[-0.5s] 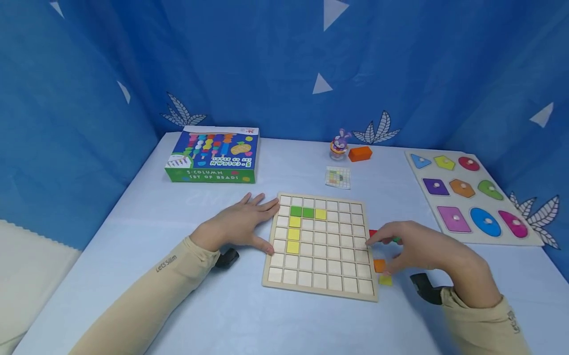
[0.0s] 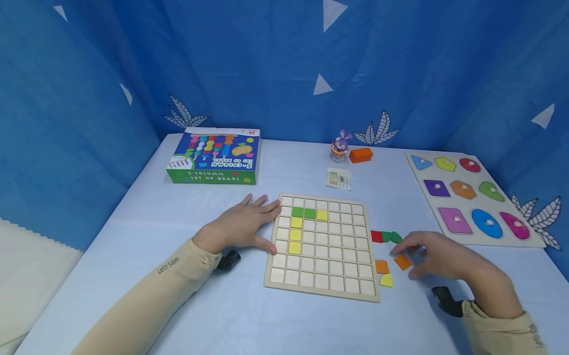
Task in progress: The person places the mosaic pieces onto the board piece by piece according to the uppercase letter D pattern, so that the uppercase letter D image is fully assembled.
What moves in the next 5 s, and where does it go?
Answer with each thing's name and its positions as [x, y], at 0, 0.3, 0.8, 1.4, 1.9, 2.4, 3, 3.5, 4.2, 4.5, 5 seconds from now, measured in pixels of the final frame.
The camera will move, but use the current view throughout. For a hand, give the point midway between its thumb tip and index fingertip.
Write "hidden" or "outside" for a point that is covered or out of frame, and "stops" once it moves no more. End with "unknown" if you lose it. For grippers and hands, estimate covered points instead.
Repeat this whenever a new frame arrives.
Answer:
orange square tile: [403, 261] [402, 261] [400, 253] [372, 234] [340, 241] [315, 255] [299, 255] [296, 258] stops
right hand: [401, 270] [401, 267] [398, 260] [369, 241] [337, 248] [310, 263] [294, 264] [291, 265] [300, 262] [335, 251] [393, 271]

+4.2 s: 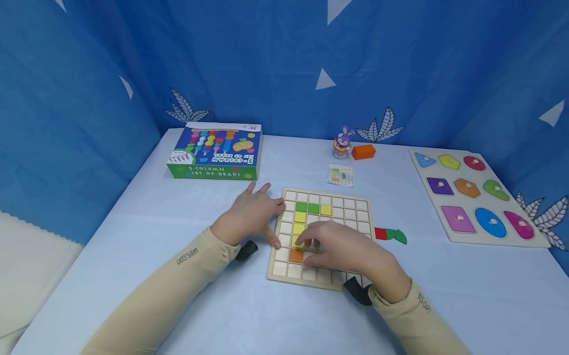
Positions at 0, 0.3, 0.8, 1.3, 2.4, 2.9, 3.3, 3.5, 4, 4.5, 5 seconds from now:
orange square tile: [385, 264] [385, 264] [385, 264] [384, 263] [387, 252] [360, 240] [325, 252] [312, 255] stops
right hand: [300, 259] [336, 249] [394, 269] [383, 268] [390, 255] [360, 240] [324, 254] [313, 256] [310, 263] [322, 258] [384, 278]

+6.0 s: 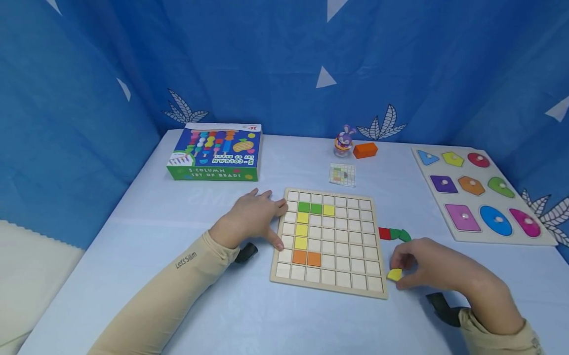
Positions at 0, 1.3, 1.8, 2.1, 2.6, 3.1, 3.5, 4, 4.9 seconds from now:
yellow quarter-circle tile: [395, 275] [341, 250] [335, 256] [336, 256] [333, 253] [326, 250] [330, 258] stops
right hand: [397, 283] [341, 260] [335, 266] [335, 266] [330, 265] [326, 259] [325, 257] [322, 258] [328, 267]

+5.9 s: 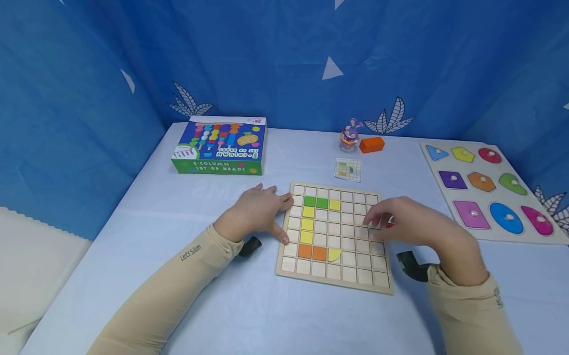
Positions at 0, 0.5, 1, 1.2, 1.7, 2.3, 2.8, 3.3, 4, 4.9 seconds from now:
green quarter-circle tile: [401, 229] [401, 229] [402, 228] [402, 228] [403, 227] [395, 212] [384, 208] [375, 215] [356, 217] [350, 219]
right hand: [367, 237] [400, 231] [401, 235] [402, 235] [403, 233] [394, 215] [383, 216] [375, 223] [348, 227] [348, 225]

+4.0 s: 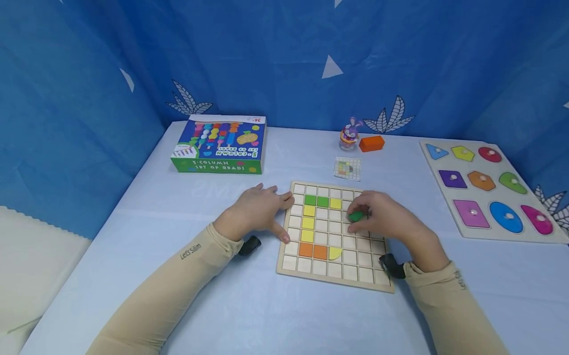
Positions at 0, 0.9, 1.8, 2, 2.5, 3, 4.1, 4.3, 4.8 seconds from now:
red square tile: [392, 228] [392, 228] [392, 228] [392, 228] [392, 228] [392, 228] [391, 219] [379, 221] [352, 228]
right hand: [348, 226] [348, 224] [349, 222] [349, 223] [373, 217] [392, 230] [390, 227] [377, 227] [351, 233]

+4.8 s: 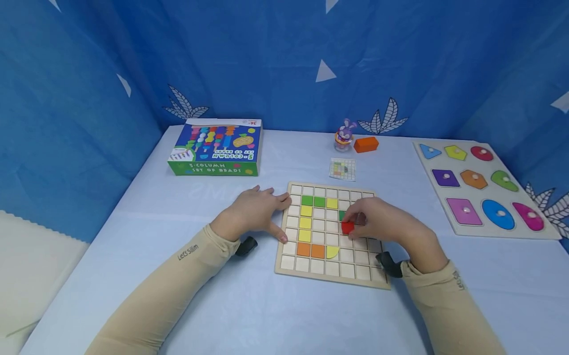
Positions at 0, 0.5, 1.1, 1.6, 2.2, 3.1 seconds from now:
right hand: [346, 232] [343, 233] [346, 232] [370, 227] [403, 233] unknown

